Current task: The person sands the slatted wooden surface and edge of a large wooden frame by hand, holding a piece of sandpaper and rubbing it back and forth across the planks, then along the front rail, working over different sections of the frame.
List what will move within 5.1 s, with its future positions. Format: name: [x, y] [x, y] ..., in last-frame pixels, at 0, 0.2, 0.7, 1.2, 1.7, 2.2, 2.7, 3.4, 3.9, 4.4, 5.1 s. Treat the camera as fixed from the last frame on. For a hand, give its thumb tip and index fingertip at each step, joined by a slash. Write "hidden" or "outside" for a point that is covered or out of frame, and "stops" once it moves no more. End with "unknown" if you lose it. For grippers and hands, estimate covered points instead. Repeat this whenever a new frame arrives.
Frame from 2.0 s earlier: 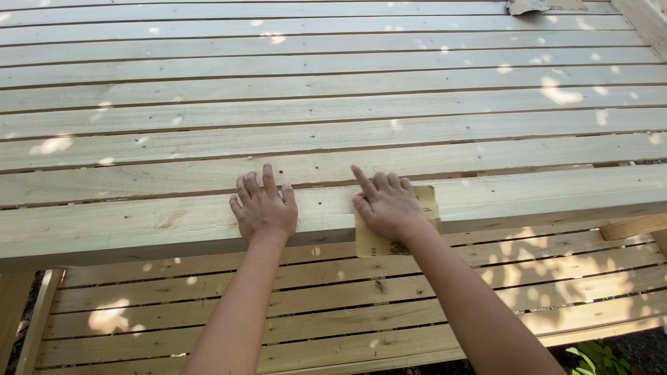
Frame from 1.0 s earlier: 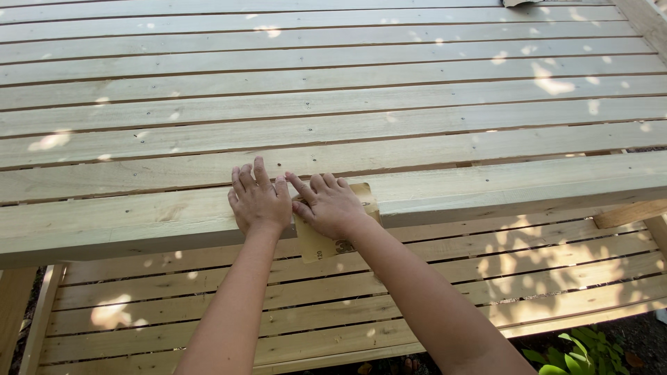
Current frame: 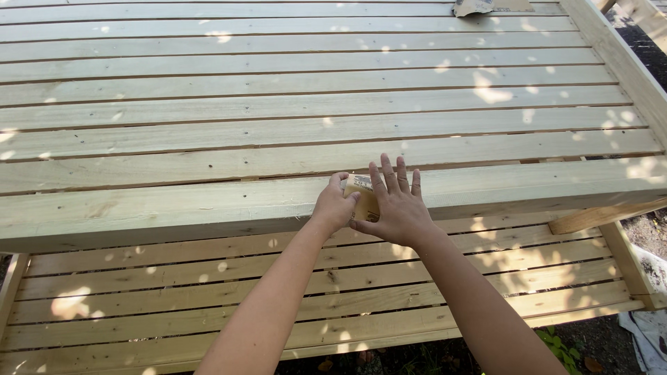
tan printed sandpaper sheet: [373, 200] [378, 198] [368, 206] [369, 209] [462, 213] [380, 206] [308, 217] [311, 219] [316, 210] [313, 221] [337, 220]
left hand: [357, 194]/[345, 172] [345, 192]/[336, 174] [321, 201]/[305, 178] [267, 191]/[252, 171] [244, 190]/[231, 164] [252, 183]/[238, 160] stops
right hand: [356, 225]/[371, 168] [363, 214]/[352, 177] [357, 211]/[336, 184] [343, 210]/[348, 175] [435, 204]/[450, 170] [359, 205]/[348, 177] [286, 221]/[277, 189] [291, 225]/[272, 194] [301, 224]/[286, 190] [287, 223]/[278, 190] [318, 220]/[310, 186]

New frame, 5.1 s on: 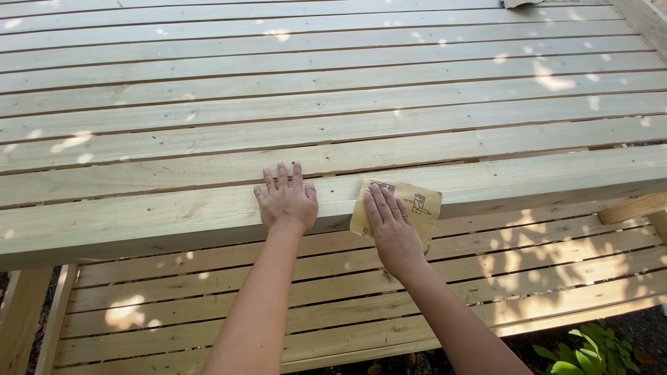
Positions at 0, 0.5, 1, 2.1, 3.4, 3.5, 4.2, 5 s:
tan printed sandpaper sheet: [396, 216] [424, 202] [486, 205] [349, 222] [491, 203] [492, 204] [491, 203] [472, 202]
left hand: [309, 183]/[295, 160] [303, 183]/[289, 161] [298, 184]/[284, 161] [298, 183]/[283, 160] [385, 213]/[393, 207] [387, 212]/[394, 206] [364, 143]/[356, 151] [399, 210]/[405, 200]
right hand: [375, 216]/[368, 182] [405, 211]/[402, 175] [465, 207]/[470, 173] [326, 226]/[320, 193] [469, 211]/[472, 170] [470, 211]/[472, 170] [466, 210]/[470, 169] [452, 212]/[452, 175]

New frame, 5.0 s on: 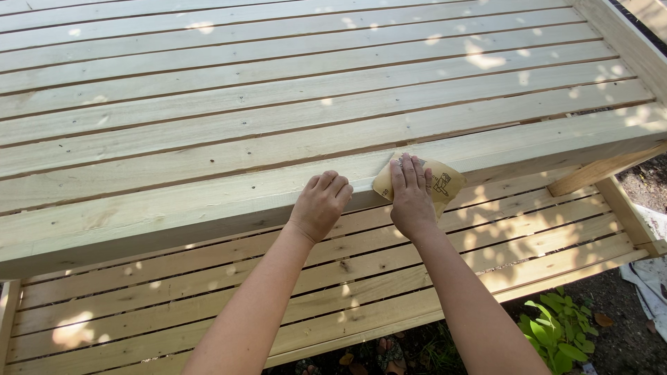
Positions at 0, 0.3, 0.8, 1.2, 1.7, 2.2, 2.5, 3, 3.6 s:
tan printed sandpaper sheet: [418, 184] [421, 184] [445, 181] [361, 197] [456, 176] [355, 191] [435, 183] [424, 176] [357, 189]
left hand: [344, 199]/[347, 188] [342, 201]/[343, 193] [375, 177]/[372, 175] [232, 171]/[213, 159] [233, 180]/[218, 172] [235, 177]/[222, 165] [244, 175]/[229, 164] [243, 173]/[228, 158] [246, 176]/[231, 158]
right hand: [400, 196]/[396, 159] [405, 198]/[397, 160] [426, 190]/[426, 151] [348, 201]/[341, 161] [432, 180]/[444, 140] [337, 201]/[318, 173] [412, 182]/[421, 146] [402, 178]/[400, 144] [337, 189]/[342, 155]

